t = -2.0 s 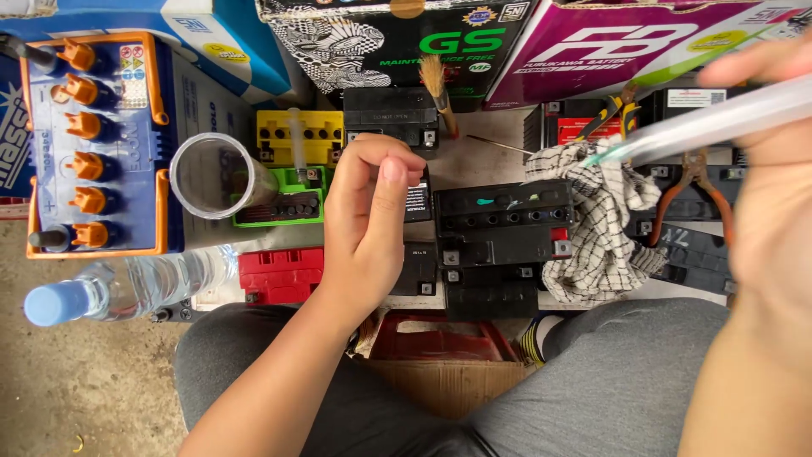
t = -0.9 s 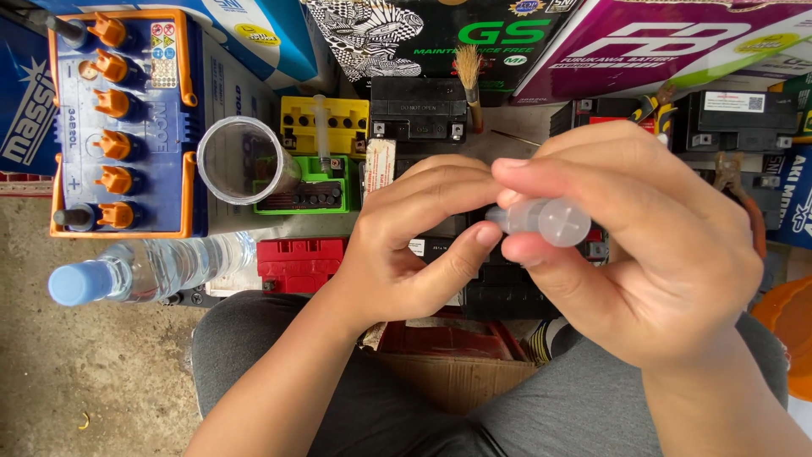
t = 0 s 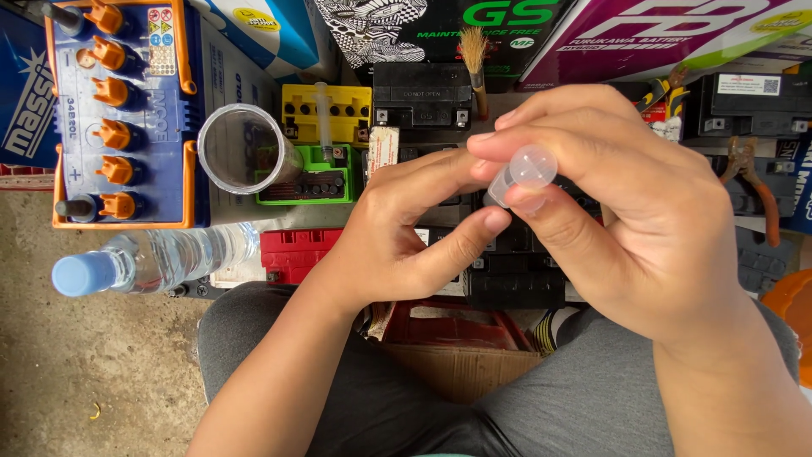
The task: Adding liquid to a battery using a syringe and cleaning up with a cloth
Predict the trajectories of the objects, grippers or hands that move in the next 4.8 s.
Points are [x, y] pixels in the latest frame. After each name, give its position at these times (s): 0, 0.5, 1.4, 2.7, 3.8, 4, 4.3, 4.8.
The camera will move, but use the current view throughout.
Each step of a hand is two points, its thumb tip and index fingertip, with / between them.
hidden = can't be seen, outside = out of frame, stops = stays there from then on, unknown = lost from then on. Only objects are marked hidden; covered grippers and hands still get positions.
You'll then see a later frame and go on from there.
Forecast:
large clear syringe with green needle hub: [514, 182] [519, 152] [529, 151] [537, 155] [559, 161] [565, 166] [565, 172] [560, 171]
left hand: [497, 217]/[503, 165] [511, 203]/[523, 167] [522, 200]/[531, 160] [522, 206]/[533, 170] [528, 214]/[541, 175] [530, 219]/[544, 176] stops
right hand: [517, 184]/[491, 152] [537, 134]/[505, 116] [548, 116]/[518, 81] [643, 146]/[614, 70] [694, 213]/[667, 95] [721, 247]/[688, 114] [755, 274]/[715, 127] outside/[765, 130]

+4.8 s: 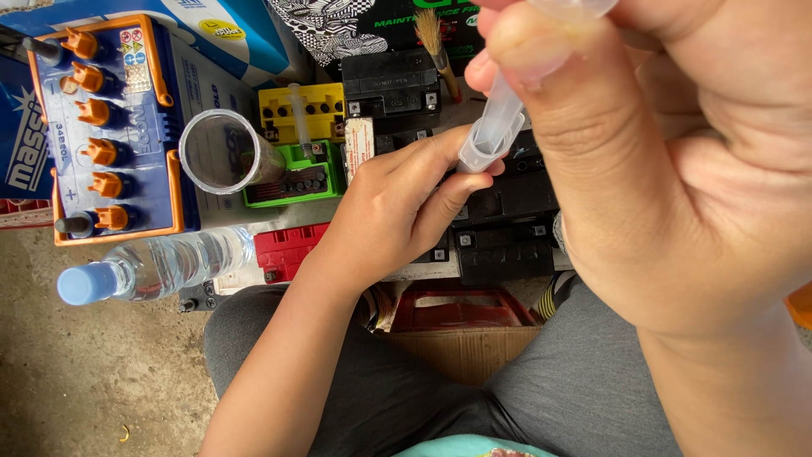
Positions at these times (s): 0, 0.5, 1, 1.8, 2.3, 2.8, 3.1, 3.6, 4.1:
large clear syringe with green needle hub: [492, 127] [533, 117] [472, 125] [399, 134] [350, 140] [327, 152] [330, 162] [309, 168] [309, 173]
left hand: [480, 181]/[490, 140] [486, 180]/[497, 125] [563, 303]/[560, 265] [327, 151]/[376, 121] [306, 138]/[344, 129] [281, 152]/[329, 137] [281, 164]/[318, 119] [284, 158]/[330, 110] [294, 164]/[335, 119]
right hand: [694, 191]/[662, 59] [742, 172]/[689, 31] unknown

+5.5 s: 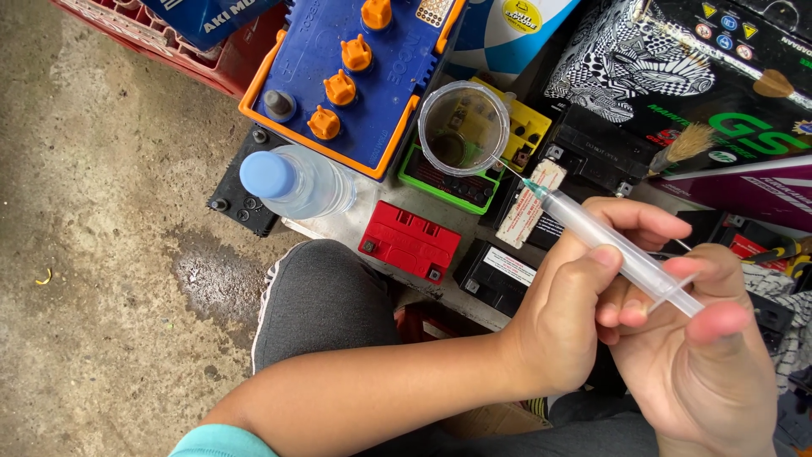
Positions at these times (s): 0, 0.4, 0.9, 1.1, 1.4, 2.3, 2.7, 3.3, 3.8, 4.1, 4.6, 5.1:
large clear syringe with green needle hub: [609, 248] [610, 227] outside outside outside outside outside outside outside outside outside outside
left hand: [611, 250]/[670, 231] [616, 234]/[667, 213] outside/[740, 447] [733, 201]/[747, 318] [745, 209]/[752, 308] [811, 332]/outside [769, 315]/[797, 289] [755, 319]/[795, 282] [772, 313]/[809, 277] [764, 310]/[798, 273] [808, 313]/outside outside
right hand: [733, 317]/[681, 273] [716, 303]/[673, 247] unknown

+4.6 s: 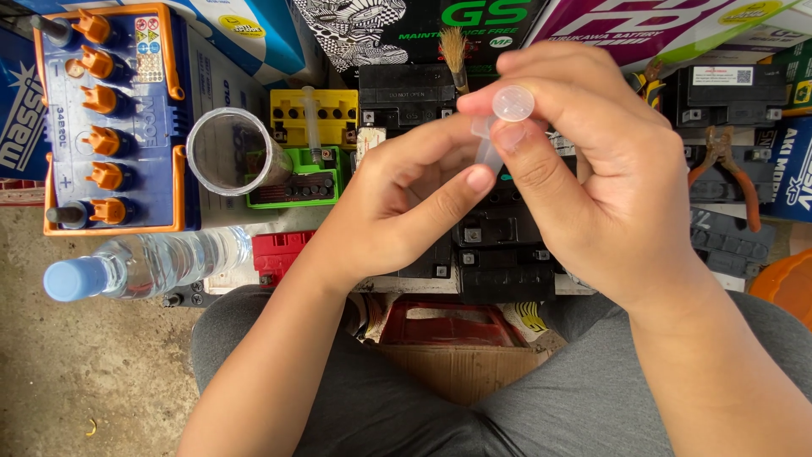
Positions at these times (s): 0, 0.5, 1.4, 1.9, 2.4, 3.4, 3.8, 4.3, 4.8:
large clear syringe with green needle hub: [496, 135] [498, 109] [499, 114] [505, 120] [515, 127] [534, 133] [543, 138] [561, 171] [575, 195]
left hand: [484, 177]/[514, 128] [496, 139]/[514, 167] [502, 148]/[525, 151] [504, 156]/[540, 129] [509, 165]/[549, 106] [514, 172]/[554, 138] [493, 179]/[530, 114] [374, 161]/[423, 160] [488, 265]/[530, 170]
right hand: [510, 116]/[474, 107] [518, 91]/[492, 70] [517, 73]/[497, 58] [530, 68]/[513, 58] [566, 71]/[552, 56] [665, 87]/[637, 47] [699, 92]/[662, 49] unknown

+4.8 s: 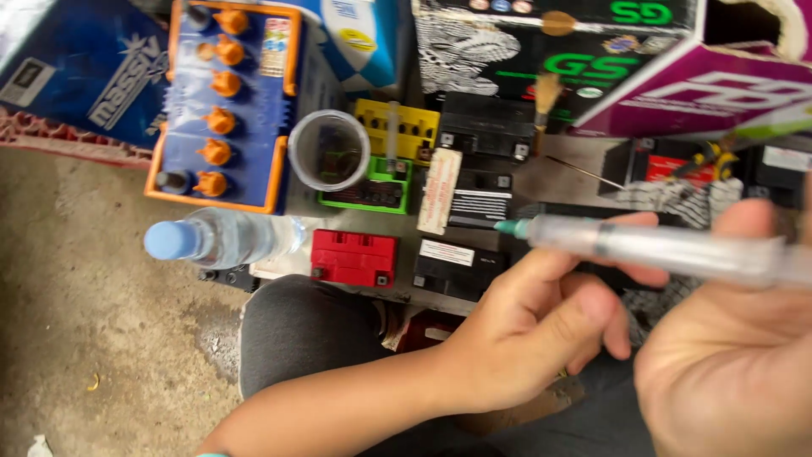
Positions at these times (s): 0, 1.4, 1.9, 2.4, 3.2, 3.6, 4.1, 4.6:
large clear syringe with green needle hub: [672, 250] [472, 207] [456, 204] [443, 194] [782, 210] [734, 217] [675, 231] [655, 233]
left hand: [605, 301]/[639, 219] [419, 201]/[463, 201] [416, 205]/[458, 202] [415, 191]/[454, 193] [453, 232]/[511, 265] [452, 197]/[506, 235] [466, 196]/[515, 236] [475, 194]/[520, 236]
right hand: outside [558, 236]/[493, 194] [531, 223]/[500, 194] [506, 218]/[481, 193] outside outside/[796, 166] [720, 229]/[691, 188] [696, 233]/[670, 202]

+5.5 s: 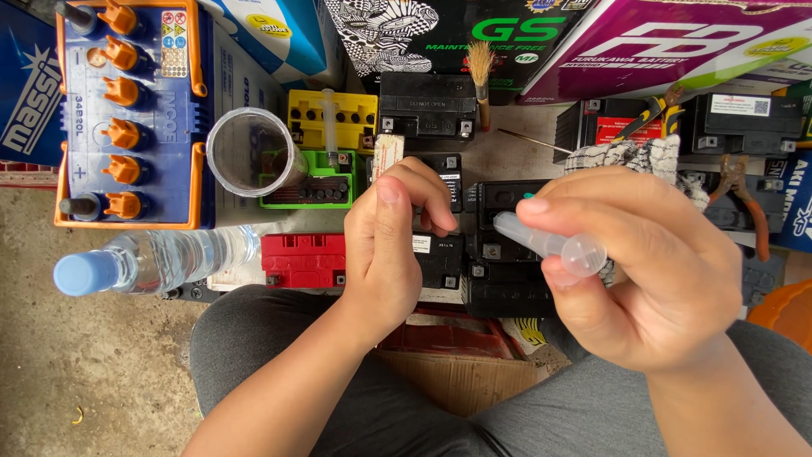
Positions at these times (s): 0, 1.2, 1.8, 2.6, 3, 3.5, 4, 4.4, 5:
large clear syringe with green needle hub: [543, 240] [540, 216] [526, 188] [507, 155] [527, 173] [523, 154] [462, 197] [456, 192] [509, 157]
left hand: [389, 187]/[448, 225] [406, 181]/[457, 223] [418, 179]/[466, 223] [433, 137]/[464, 163] [481, 174]/[500, 128] [498, 188]/[507, 116] [472, 215]/[456, 235] [465, 217]/[452, 232] [493, 184]/[523, 167]
right hand: [564, 243]/[539, 212] [558, 215]/[536, 184] [535, 175]/[507, 146] [514, 121]/[472, 105] [542, 143]/[499, 126] [549, 125]/[495, 102] [478, 206]/[430, 162] [466, 194]/[428, 166] [517, 117]/[491, 110]

